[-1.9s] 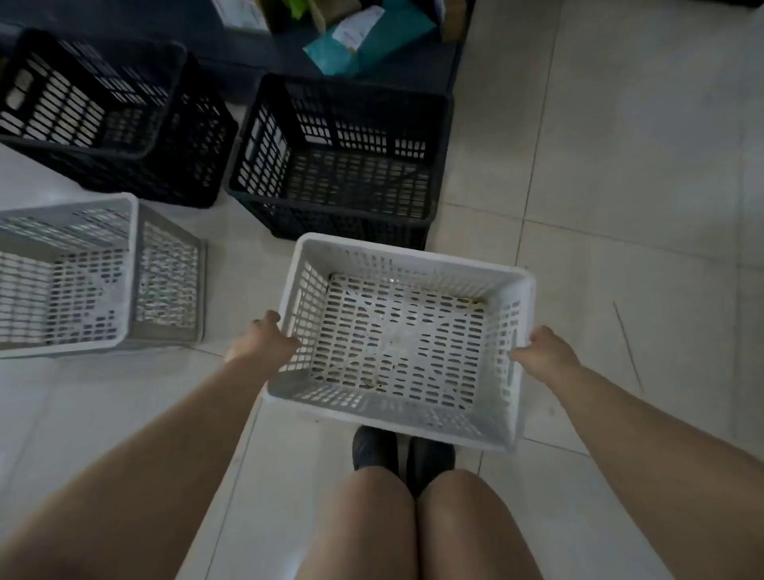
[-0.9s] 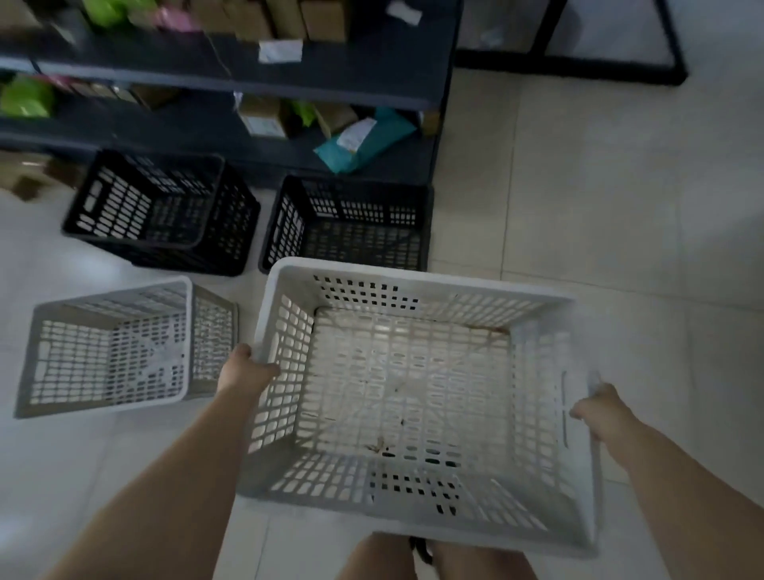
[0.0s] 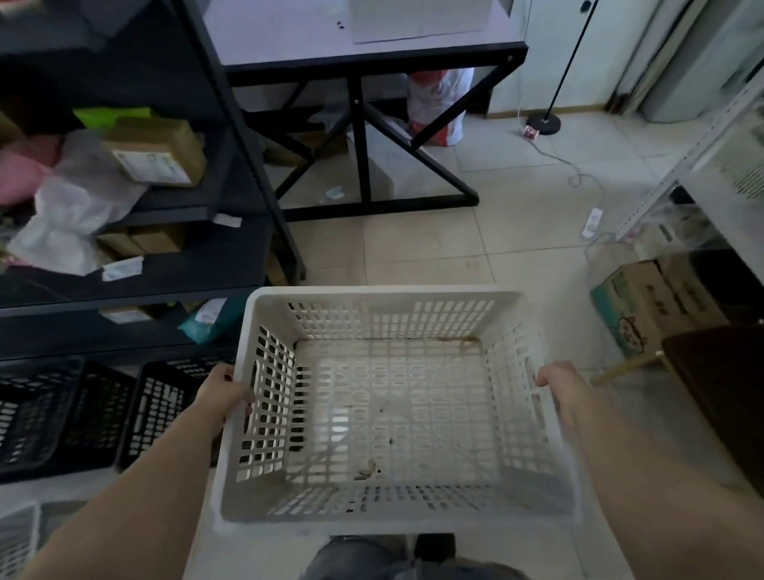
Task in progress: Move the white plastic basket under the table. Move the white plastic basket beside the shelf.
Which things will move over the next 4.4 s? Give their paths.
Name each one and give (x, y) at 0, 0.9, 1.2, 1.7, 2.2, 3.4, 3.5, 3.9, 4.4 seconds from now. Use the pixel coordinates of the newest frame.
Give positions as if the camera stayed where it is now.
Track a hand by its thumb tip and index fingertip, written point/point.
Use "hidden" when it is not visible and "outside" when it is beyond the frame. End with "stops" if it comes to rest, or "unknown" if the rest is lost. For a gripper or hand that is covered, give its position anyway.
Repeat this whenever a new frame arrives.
white plastic basket: (394, 409) (431, 197) (421, 171) (386, 192) (381, 224) hidden hidden hidden hidden
left hand: (248, 403)/(241, 382) (343, 212)/(326, 212) (351, 198)/(337, 201) (355, 228)/(344, 233) (377, 260)/(371, 272) (311, 73)/(327, 60) (323, 94)/(338, 80) (312, 217)/(325, 221) (126, 391)/(138, 417)
right hand: (538, 387)/(548, 374) (498, 159)/(504, 156) (464, 132)/(466, 130) (410, 158)/(408, 155) (384, 192)/(380, 187) (306, 17)/(315, 11) (305, 30)/(310, 33) (286, 129)/(286, 136) (105, 281)/(115, 288)

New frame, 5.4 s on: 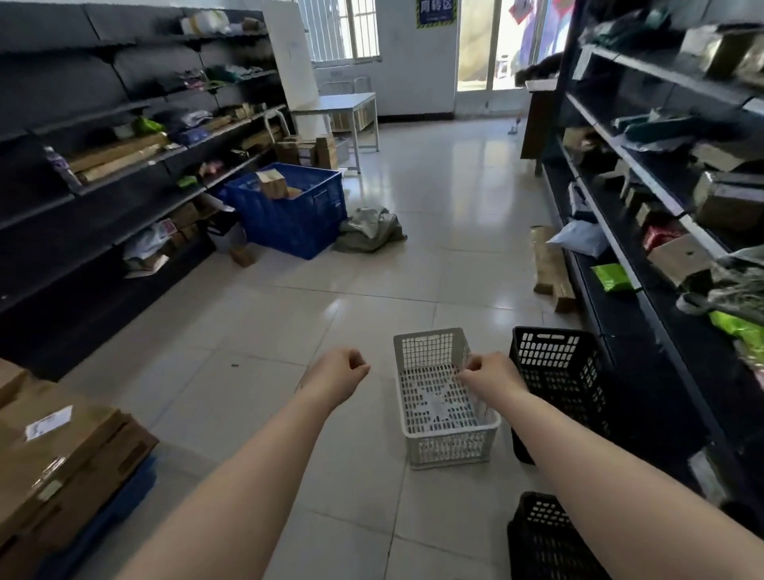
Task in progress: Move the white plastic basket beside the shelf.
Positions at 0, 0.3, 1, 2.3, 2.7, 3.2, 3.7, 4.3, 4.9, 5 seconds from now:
white plastic basket: (442, 398) (442, 398) (442, 398) (427, 374) (434, 325) (436, 356) (464, 535) outside hidden hidden
left hand: (366, 365)/(363, 372) (380, 261)/(378, 268) (443, 220)/(440, 222) (422, 329)/(420, 327) (435, 273)/(440, 274) (480, 283)/(493, 284) (575, 422)/(587, 429) outside unknown
right hand: (458, 372)/(461, 381) (464, 280)/(464, 286) (488, 255)/(488, 263) (447, 425)/(454, 440) (444, 381)/(449, 388) (404, 448)/(405, 471) outside unknown

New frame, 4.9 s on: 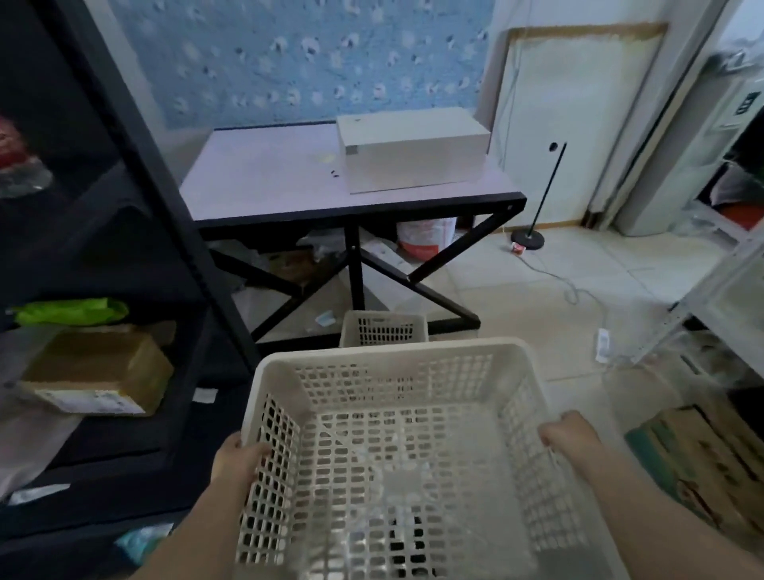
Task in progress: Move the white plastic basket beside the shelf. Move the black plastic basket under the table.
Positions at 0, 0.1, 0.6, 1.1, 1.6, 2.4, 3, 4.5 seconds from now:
white plastic basket: (408, 472) (407, 434) (391, 340) (400, 330) (390, 337) (388, 341) (375, 369) (375, 369)
left hand: (266, 449)/(258, 439) (275, 421)/(264, 414) (296, 358)/(282, 366) (381, 369)/(365, 393) (378, 368)/(368, 394) (378, 370)/(360, 392) (334, 331)/(320, 343) unknown
right hand: (539, 439)/(553, 432) (520, 392)/(531, 389) (447, 266)/(450, 264) (397, 253)/(395, 253) (384, 271)/(379, 273) (377, 278)/(375, 277) (315, 255)/(312, 264) unknown

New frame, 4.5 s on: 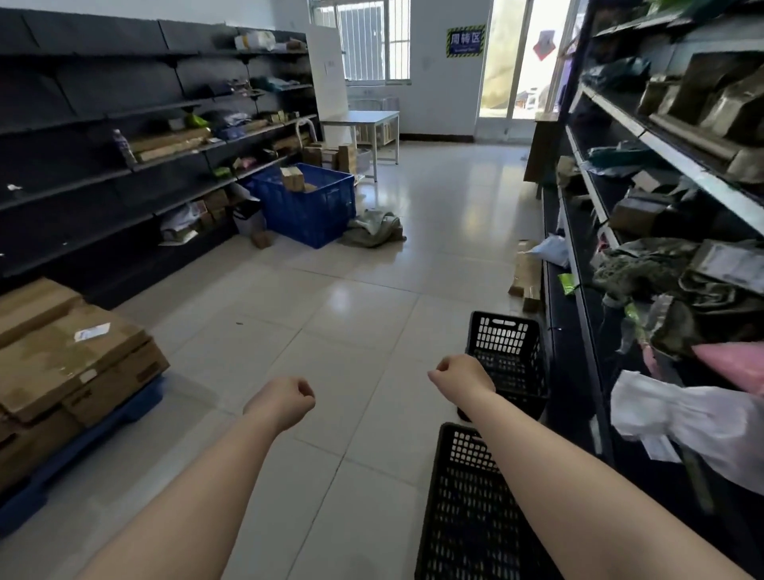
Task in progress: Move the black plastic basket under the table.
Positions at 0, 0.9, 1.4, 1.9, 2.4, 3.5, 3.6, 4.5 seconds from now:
black plastic basket: (477, 508) (477, 508) (477, 508) (483, 501) (469, 489) (427, 559) outside hidden
left hand: (308, 401)/(315, 406) (429, 276)/(426, 278) (493, 376)/(505, 376) (487, 440)/(501, 426) (485, 425)/(493, 422) (555, 473)/(568, 482) (571, 502)/(577, 507) outside
right hand: (433, 369)/(434, 373) (501, 335)/(499, 342) (504, 474)/(515, 497) (485, 554)/outside (474, 570)/outside outside outside unknown

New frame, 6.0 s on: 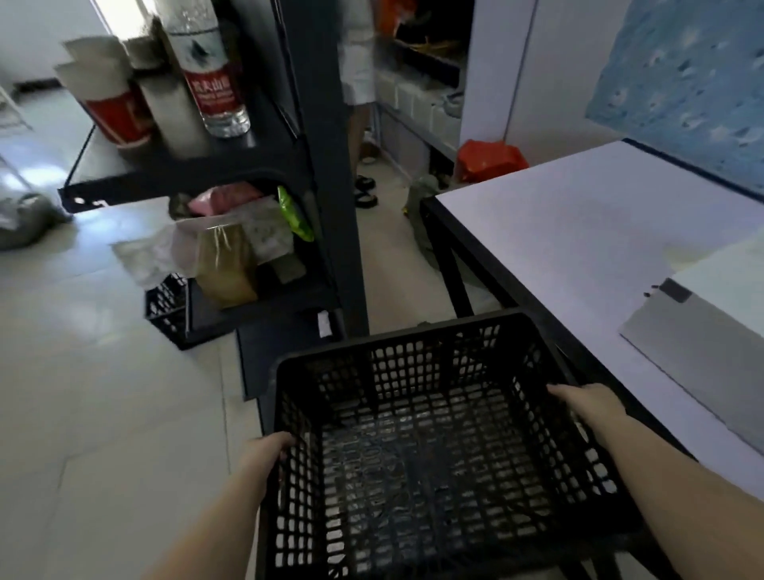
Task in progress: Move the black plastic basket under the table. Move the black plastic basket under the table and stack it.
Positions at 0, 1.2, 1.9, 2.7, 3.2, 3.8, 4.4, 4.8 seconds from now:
black plastic basket: (436, 454) (456, 433) (283, 407) stops
left hand: (293, 444)/(288, 455) (342, 461)/(342, 465) (158, 469)/(155, 447) outside outside outside outside (45, 140)/(50, 143)
right hand: (540, 385)/(566, 397) (571, 390)/(589, 395) (366, 357)/(368, 362) outside outside outside (28, 139)/(41, 145) (94, 143)/(101, 149)

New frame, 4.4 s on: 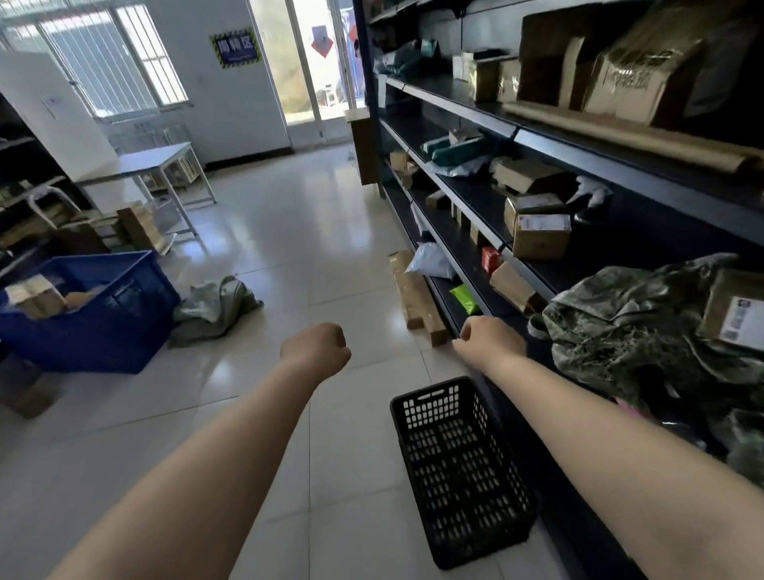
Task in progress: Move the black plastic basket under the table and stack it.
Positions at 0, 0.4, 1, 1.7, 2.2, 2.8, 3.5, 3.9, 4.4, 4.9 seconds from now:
black plastic basket: (463, 470) (463, 470) (463, 470) (447, 464) (434, 473) outside hidden hidden hidden hidden
left hand: (338, 348)/(341, 347) (389, 292)/(391, 295) (426, 348)/(430, 341) (426, 394)/(430, 387) (427, 356)/(435, 354) outside/(523, 565) unknown
right hand: (455, 336)/(461, 340) (487, 311)/(493, 318) (484, 449)/(506, 475) (481, 520)/(489, 524) outside outside unknown

